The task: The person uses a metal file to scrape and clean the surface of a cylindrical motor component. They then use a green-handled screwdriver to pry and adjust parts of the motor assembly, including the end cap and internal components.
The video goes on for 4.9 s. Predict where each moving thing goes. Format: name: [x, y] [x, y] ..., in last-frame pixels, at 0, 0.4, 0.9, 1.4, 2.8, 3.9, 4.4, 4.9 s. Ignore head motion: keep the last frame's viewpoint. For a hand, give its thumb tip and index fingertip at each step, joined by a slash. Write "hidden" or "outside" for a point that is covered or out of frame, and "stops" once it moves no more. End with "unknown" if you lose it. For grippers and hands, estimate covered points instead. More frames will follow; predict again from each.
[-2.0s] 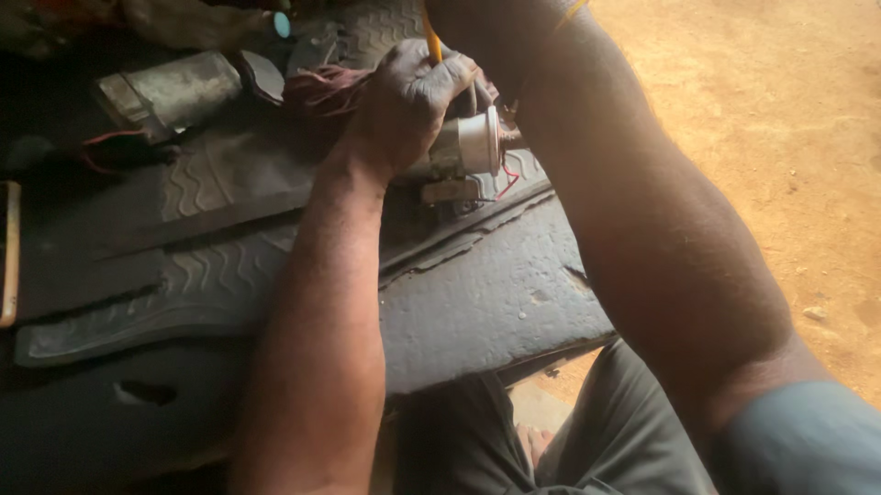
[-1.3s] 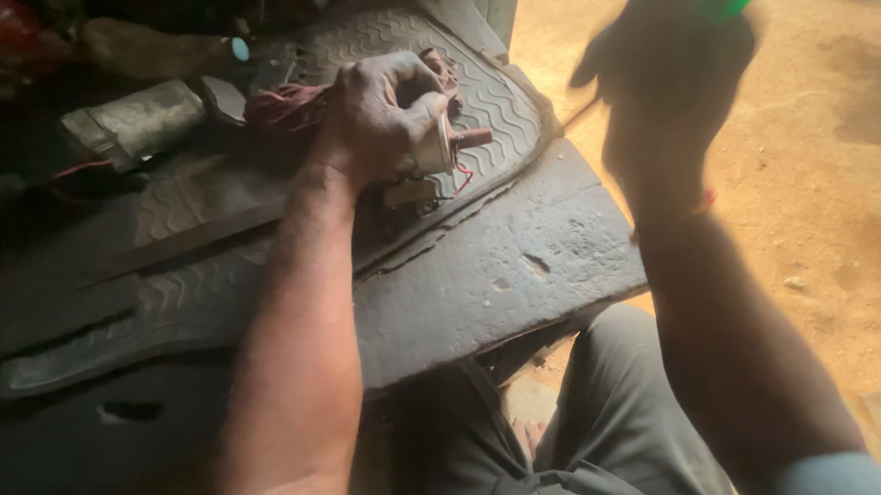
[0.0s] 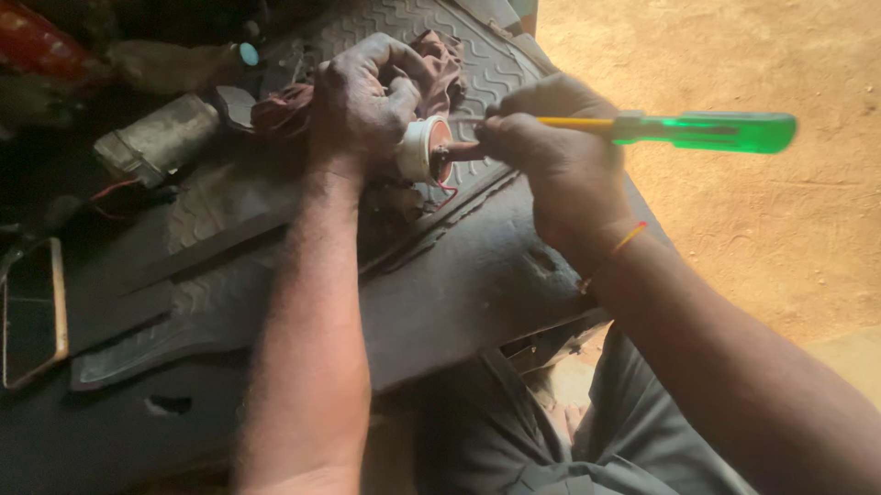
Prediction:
cylindrical motor component with brown nozzle cap: [416, 148] [417, 147] [419, 146] [418, 149] [394, 161] [401, 182] stops
green-handled screwdriver: [619, 128] [613, 118] [606, 154] [604, 167] [608, 87] [585, 133] [573, 103] [589, 97]
left hand: [398, 74]/[421, 70] [397, 77]/[421, 71] [400, 77]/[421, 72] [402, 74]/[423, 68] [339, 108]/[361, 93] [431, 202]/[394, 145] [417, 209]/[403, 147] [425, 201]/[393, 155]
right hand: [498, 123]/[504, 116] [491, 116]/[500, 110] [473, 140]/[485, 142] [461, 154]/[474, 156] [481, 127]/[500, 122] [456, 144]/[482, 137] [455, 141]/[470, 132] [463, 136]/[473, 127]

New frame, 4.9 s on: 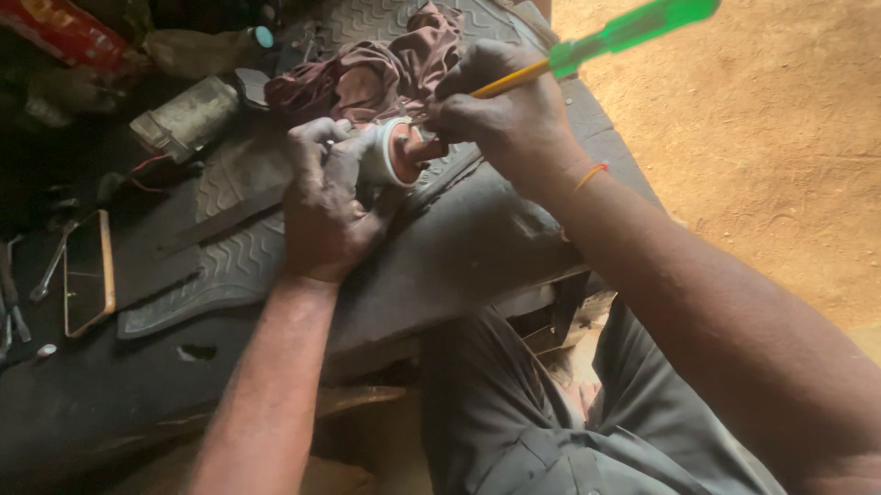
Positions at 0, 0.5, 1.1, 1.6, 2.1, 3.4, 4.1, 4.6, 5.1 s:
cylindrical motor component with brown nozzle cap: [381, 153] [379, 152] [383, 154] [375, 147] [346, 132] [355, 131] [327, 119] [278, 125] [299, 116]
green-handled screwdriver: [559, 62] [559, 57] [568, 72] [567, 34] [631, 50] [579, 144] [607, 91] [399, 21] outside
maroon cloth rag: [379, 74] [379, 74] [379, 74] [379, 74] [379, 74] [379, 74] [379, 74] [364, 94] [375, 72]
left hand: [407, 174]/[369, 130] [412, 184]/[371, 133] [399, 180]/[375, 128] [407, 175]/[367, 125] [384, 149]/[323, 112] [389, 156]/[338, 110] [352, 136]/[313, 107] [298, 119]/[274, 98] [320, 111]/[272, 97]
right hand: [436, 109]/[446, 99] [434, 105]/[443, 94] [418, 121]/[435, 113] [436, 105]/[457, 91] [483, 53]/[493, 47] [412, 127]/[440, 131] [456, 100]/[459, 93] [406, 67]/[412, 42] [424, 32]/[419, 27]

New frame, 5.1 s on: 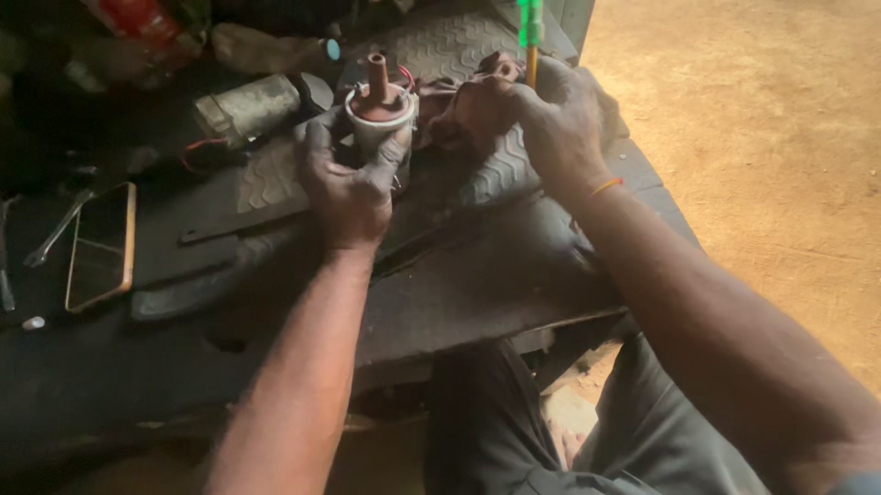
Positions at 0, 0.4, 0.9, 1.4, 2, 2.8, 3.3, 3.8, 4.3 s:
cylindrical motor component with brown nozzle cap: [381, 131] [401, 131] [407, 125] [397, 129] [422, 130] [443, 143] [422, 144] [417, 145] [413, 137]
green-handled screwdriver: [531, 44] [476, 76] [495, 129] [481, 138] [541, 113] [615, 74] [523, 115] [507, 153] [498, 141]
maroon cloth rag: [471, 107] [459, 122] [467, 87] [447, 105] [475, 125] [508, 119] [474, 147] [468, 169] [460, 160]
left hand: [402, 130]/[361, 109] [434, 141]/[384, 110] [433, 133]/[385, 112] [423, 132]/[377, 105] [440, 148]/[418, 113] [425, 178]/[427, 115] [384, 154]/[398, 101] [463, 157]/[421, 106] [453, 156]/[414, 99]
right hand: [506, 83]/[499, 78] [443, 118]/[444, 116] [430, 137]/[442, 127] [436, 147]/[441, 133] [465, 112]/[470, 110] [561, 40]/[561, 55] [476, 119]/[454, 109] [455, 171]/[440, 150] [450, 159]/[441, 134]

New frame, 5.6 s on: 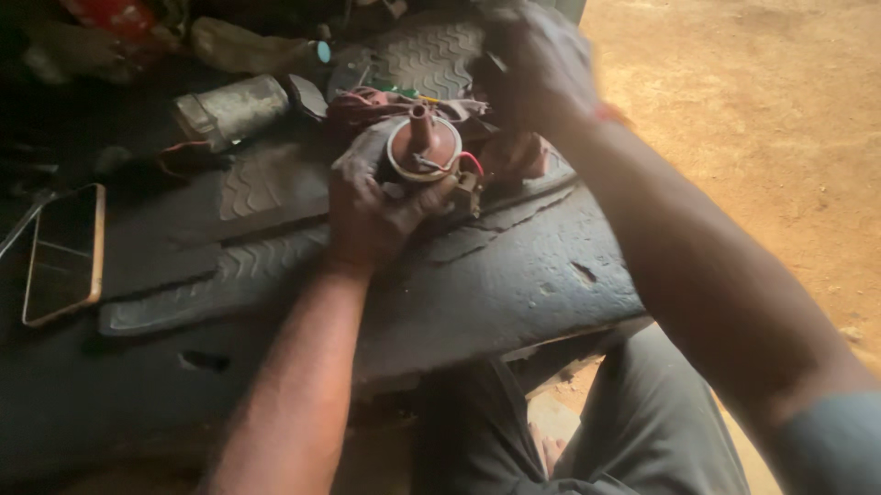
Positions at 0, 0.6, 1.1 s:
maroon cloth rag: [482, 135] [473, 153] [460, 129]
left hand: [456, 176]/[423, 127] [458, 183]/[420, 124] [461, 180]/[434, 113]
right hand: [472, 61]/[486, 42] [476, 91]/[467, 91] [447, 145]/[420, 97]

